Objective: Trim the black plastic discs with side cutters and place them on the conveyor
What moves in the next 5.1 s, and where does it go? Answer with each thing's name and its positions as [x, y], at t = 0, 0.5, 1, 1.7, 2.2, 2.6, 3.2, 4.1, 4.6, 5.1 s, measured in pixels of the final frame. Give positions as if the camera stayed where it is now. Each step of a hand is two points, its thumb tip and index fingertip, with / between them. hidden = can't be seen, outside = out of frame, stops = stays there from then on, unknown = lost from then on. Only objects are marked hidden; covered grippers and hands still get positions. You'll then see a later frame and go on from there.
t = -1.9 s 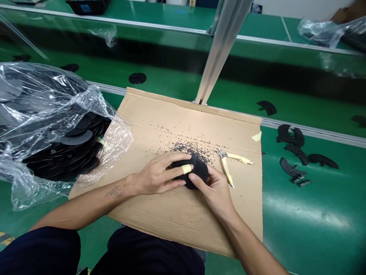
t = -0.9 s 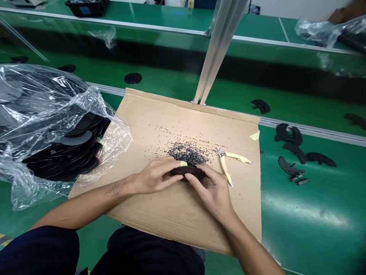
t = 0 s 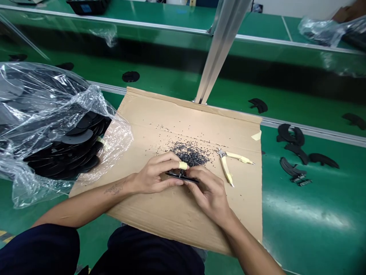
black plastic disc assembly: [182, 176] [181, 181] [181, 181] [179, 182] [180, 164] [172, 163] [178, 163] [180, 167] [171, 158] [179, 160]
yellow-handled side cutters: [228, 160] [228, 160] [228, 160] [228, 160] [228, 160] [217, 152] [198, 169] [199, 168] [203, 163] [199, 175]
left hand: [184, 184]/[190, 166] [184, 184]/[186, 176] [182, 187]/[189, 171] [185, 189]/[186, 178] [178, 164]/[184, 155] [179, 164]/[184, 154] [181, 166]/[185, 156] [182, 169]/[188, 159] [176, 156]/[177, 149] [179, 163]/[184, 154]
right hand: [186, 180]/[184, 178] [187, 180]/[182, 183] [187, 180]/[183, 184] [183, 183]/[183, 187] [195, 175]/[194, 160] [216, 156]/[217, 142] [197, 173]/[195, 159] [197, 167]/[196, 155] [199, 165]/[199, 156] [191, 176]/[188, 168]

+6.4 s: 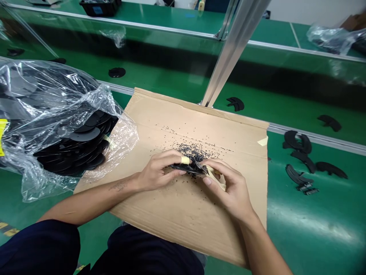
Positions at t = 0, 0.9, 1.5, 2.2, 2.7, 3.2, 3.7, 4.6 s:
black plastic disc assembly: [188, 169] [188, 169] [188, 170] [187, 170] [187, 170] [187, 169] [185, 170] [186, 176]

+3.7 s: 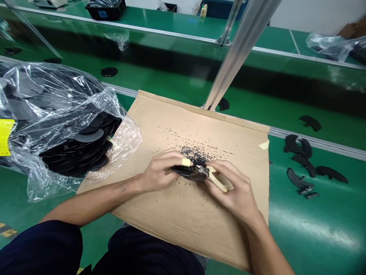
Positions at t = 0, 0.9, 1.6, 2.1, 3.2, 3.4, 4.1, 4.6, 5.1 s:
black plastic disc assembly: [189, 173] [190, 179] [188, 178] [188, 174] [185, 117] [179, 93] [161, 87] stops
yellow-handled side cutters: [214, 176] [209, 182] [215, 172] [210, 174] [229, 157] [230, 157] [237, 160] [242, 161] [242, 161]
curved black ribbed plastic piece: [224, 103] [224, 103] [224, 103] [224, 103] hidden hidden [204, 105] [211, 131] [231, 171]
left hand: [184, 168]/[192, 163] [188, 177]/[196, 170] [190, 179]/[193, 170] [189, 175]/[196, 168] [178, 120]/[180, 115] [171, 101]/[174, 96] [213, 99]/[210, 94] [204, 127]/[205, 121] [144, 133]/[140, 138]
right hand: [208, 177]/[205, 166] [206, 178]/[204, 168] [213, 169]/[210, 160] [208, 171]/[205, 160] [230, 159]/[230, 150] [231, 159]/[229, 150] [238, 162]/[235, 158] [225, 167]/[235, 145] [225, 164]/[220, 163]

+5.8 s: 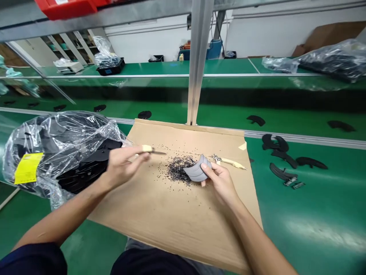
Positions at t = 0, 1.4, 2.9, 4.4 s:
curved black ribbed plastic piece: [197, 170] [189, 176] [187, 176] [186, 177]
small flat black disc: [156, 152] [180, 172] [181, 172] [182, 175]
left hand: [147, 153]/[151, 149] [178, 170]/[176, 166] [176, 174]/[181, 163] [178, 174]/[180, 165]
right hand: [200, 162]/[198, 170] [187, 171]/[188, 178] stops

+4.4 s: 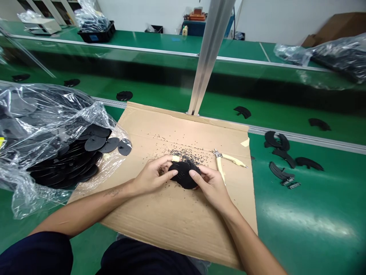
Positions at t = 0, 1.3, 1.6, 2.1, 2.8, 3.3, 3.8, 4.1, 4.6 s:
left hand: [177, 170]/[179, 160] [177, 171]/[174, 164] [178, 173]/[175, 166] [181, 179]/[180, 173] [181, 178]/[179, 175] [182, 179]/[181, 175] [182, 180]/[181, 175] [182, 180]/[182, 176] [182, 177]/[180, 174]
right hand: [189, 169]/[185, 173] [187, 172]/[187, 179] [184, 173]/[187, 178] [183, 174]/[183, 179] [183, 176]/[182, 173] [183, 176]/[183, 178] [182, 176]/[183, 179] [182, 177]/[182, 180] [182, 177]/[182, 174]

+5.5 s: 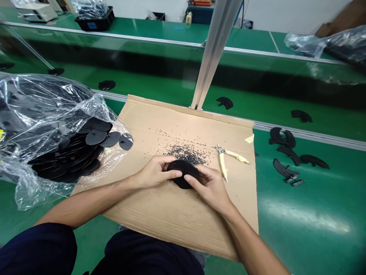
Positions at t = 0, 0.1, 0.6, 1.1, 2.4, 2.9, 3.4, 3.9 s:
left hand: [184, 173]/[181, 170] [184, 174]/[180, 172] [183, 177]/[184, 167] [183, 168]/[180, 158] [182, 173]/[183, 167] [181, 177]/[186, 150] [181, 178]/[188, 156] [181, 178]/[188, 156]
right hand: [185, 174]/[186, 176] [183, 175]/[187, 180] [185, 172]/[188, 183] [192, 171]/[189, 171] [187, 173]/[188, 157] [183, 174]/[184, 160] stops

